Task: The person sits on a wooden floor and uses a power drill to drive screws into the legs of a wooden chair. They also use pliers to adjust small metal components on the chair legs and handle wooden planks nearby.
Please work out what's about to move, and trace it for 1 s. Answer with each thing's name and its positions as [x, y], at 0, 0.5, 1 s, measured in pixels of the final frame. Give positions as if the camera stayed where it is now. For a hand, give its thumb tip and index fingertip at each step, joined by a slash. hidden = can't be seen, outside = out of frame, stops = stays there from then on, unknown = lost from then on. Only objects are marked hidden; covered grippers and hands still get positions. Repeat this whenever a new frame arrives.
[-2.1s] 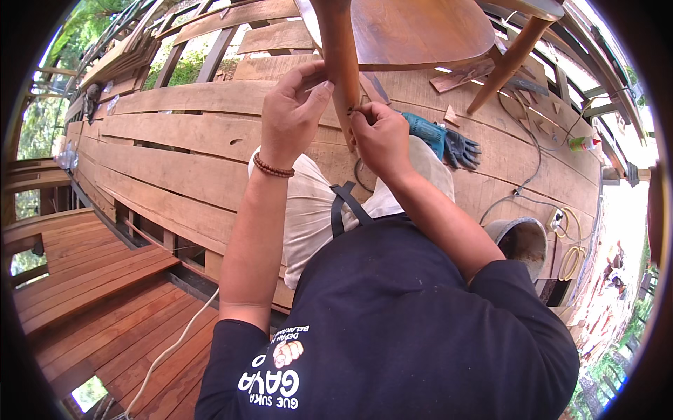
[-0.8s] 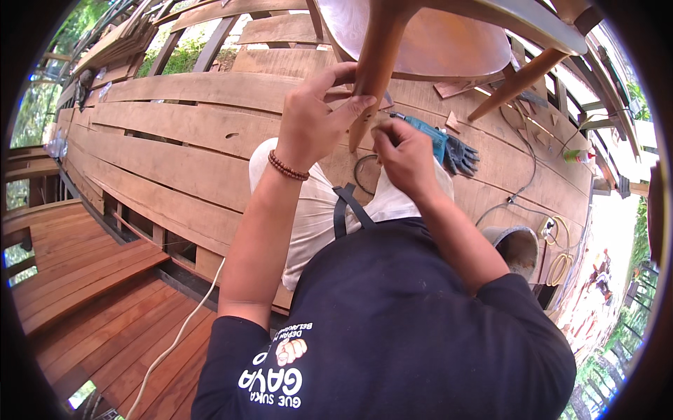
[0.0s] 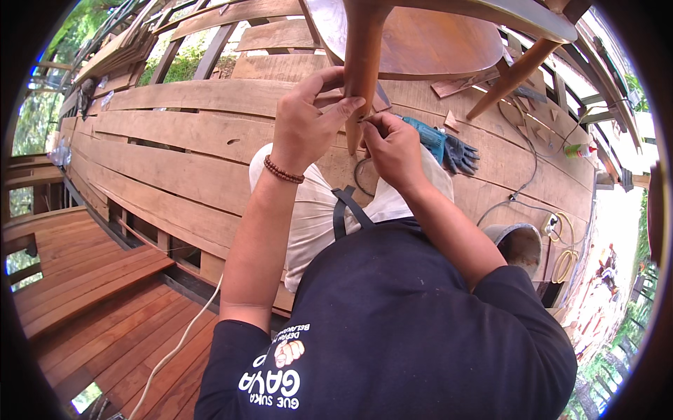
small thin metal nail: [361, 122] [360, 121] [371, 134]
right hand: [365, 123]/[362, 129] [366, 122]/[365, 122] [376, 138]/[375, 134]

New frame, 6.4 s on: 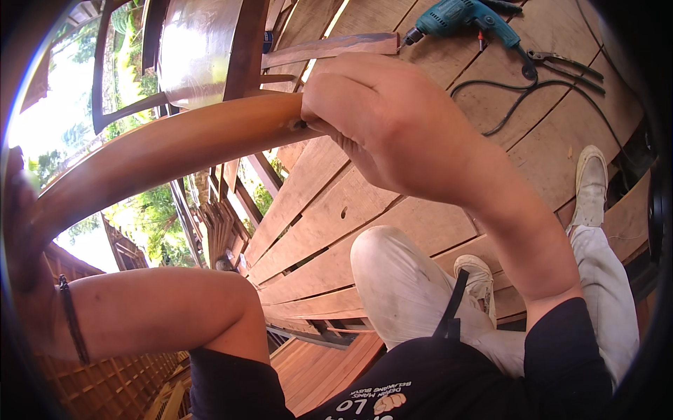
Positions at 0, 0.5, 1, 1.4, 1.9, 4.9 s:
right hand: [332, 123]/[324, 110] [348, 114]/[348, 105] [337, 109]/[338, 101] [304, 109]/[303, 101] [301, 96]/[302, 97] [450, 43]/[438, 31]

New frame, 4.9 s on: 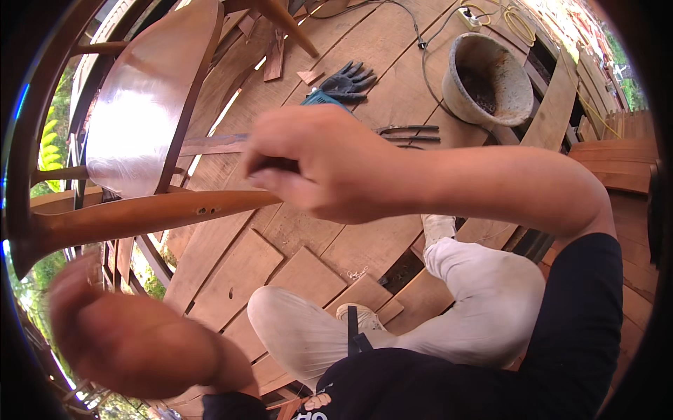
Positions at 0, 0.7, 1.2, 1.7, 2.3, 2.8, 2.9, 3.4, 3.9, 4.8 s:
metal pincer pliers: [405, 133] [405, 133] [405, 156] [387, 207] [387, 214] [387, 215] [387, 215] [391, 216] [391, 218] [391, 222]
small thin metal nail: hidden hidden hidden [347, 216] [353, 227] [353, 228] [353, 228] [363, 225] hidden hidden
left hand: [187, 230]/[145, 191] [344, 186]/[345, 183] [338, 202]/[338, 199] [348, 217]/[348, 212] [353, 226]/[351, 223] [354, 228]/[351, 225] [354, 227]/[351, 225] [355, 226]/[356, 221] [355, 227]/[354, 225] [355, 231]/[355, 227]
right hand: [275, 169]/[272, 163] [419, 140]/[410, 128] [423, 182]/[421, 178] [422, 209]/[397, 185] [420, 205]/[396, 185] [421, 204]/[396, 185] [420, 204]/[396, 184] [421, 204]/[417, 196] [420, 207]/[417, 199] [411, 201]/[396, 187]

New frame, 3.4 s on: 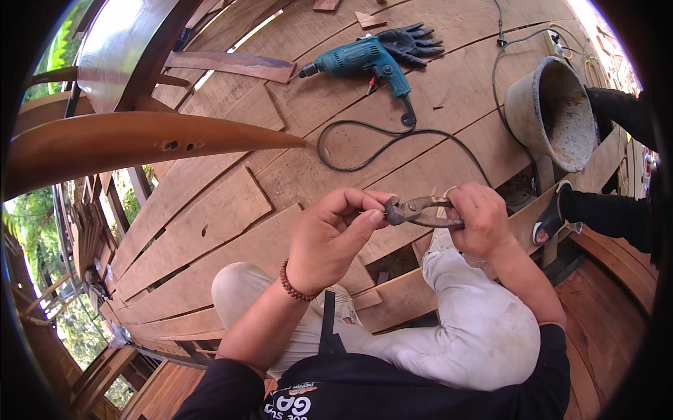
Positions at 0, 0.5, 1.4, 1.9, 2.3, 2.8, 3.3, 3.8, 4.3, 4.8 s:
metal pincer pliers: [419, 212] [416, 214] [415, 218] [410, 144] [405, 137] [393, 140] stops
small thin metal nail: [383, 213] hidden hidden [363, 187] [311, 159] [301, 180] [245, 164] [185, 149] [178, 148] [177, 147]
left hand: [377, 214]/[380, 208] [375, 215]/[374, 211] [374, 220]/[374, 214] [349, 183]/[352, 182] [303, 169]/[315, 168] [279, 181]/[292, 175] unknown
right hand: [454, 210]/[455, 200] [451, 213]/[453, 203] [443, 201]/[435, 180] [421, 176]/[415, 174] [395, 159]/[399, 148] [302, 181]/[296, 170] [199, 154]/[197, 135] [200, 163]/[200, 155] [198, 149]/[197, 142] [194, 154]/[194, 150]

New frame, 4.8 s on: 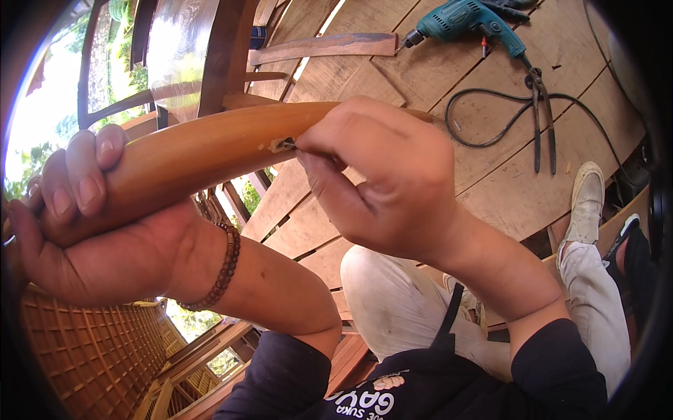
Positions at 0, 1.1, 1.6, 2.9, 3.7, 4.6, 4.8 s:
small thin metal nail: [290, 145] [289, 148] [288, 148] [305, 143] [299, 142] stops
left hand: [37, 220]/[44, 222] [41, 216]/[47, 217] [38, 214]/[46, 219] [29, 205]/[52, 224] [31, 205]/[54, 224] [31, 208]/[50, 220] [32, 211]/[50, 220]
right hand: [314, 150]/[314, 145] [296, 165]/[302, 158] [300, 162]/[310, 161] [325, 150]/[327, 142] [330, 163]/[331, 150] [300, 162]/[307, 160] [298, 164]/[307, 160]

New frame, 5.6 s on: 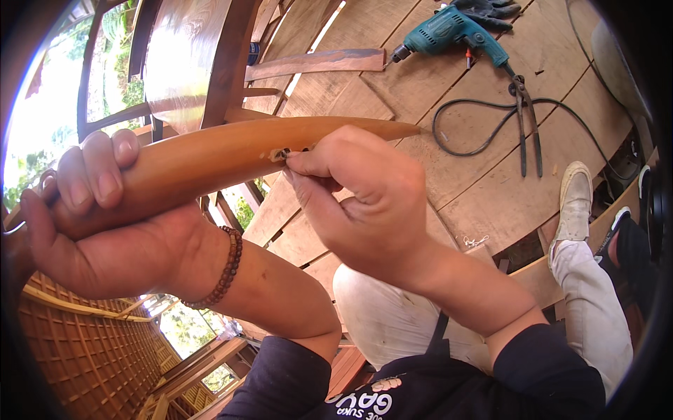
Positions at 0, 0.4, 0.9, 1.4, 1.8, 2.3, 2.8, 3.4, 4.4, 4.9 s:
small thin metal nail: [285, 154] [286, 152] [285, 155] [294, 153] [292, 153] [294, 147] [294, 149] [294, 151] [293, 147] [304, 140]
left hand: [43, 200]/[63, 216] [43, 195]/[67, 218] [43, 194]/[67, 219] [42, 194]/[65, 215] [39, 197]/[66, 219] [38, 197]/[71, 221] [41, 196]/[73, 219] [40, 183]/[78, 219] [39, 187]/[69, 196] [39, 178]/[71, 182]
right hand: [299, 172]/[300, 166] [315, 164]/[308, 157] [308, 160]/[309, 156] [306, 160]/[307, 156] [295, 166]/[309, 174] [304, 147]/[309, 164] [293, 148]/[308, 168] [298, 152]/[311, 175] [299, 147]/[320, 161] [318, 148]/[326, 167]

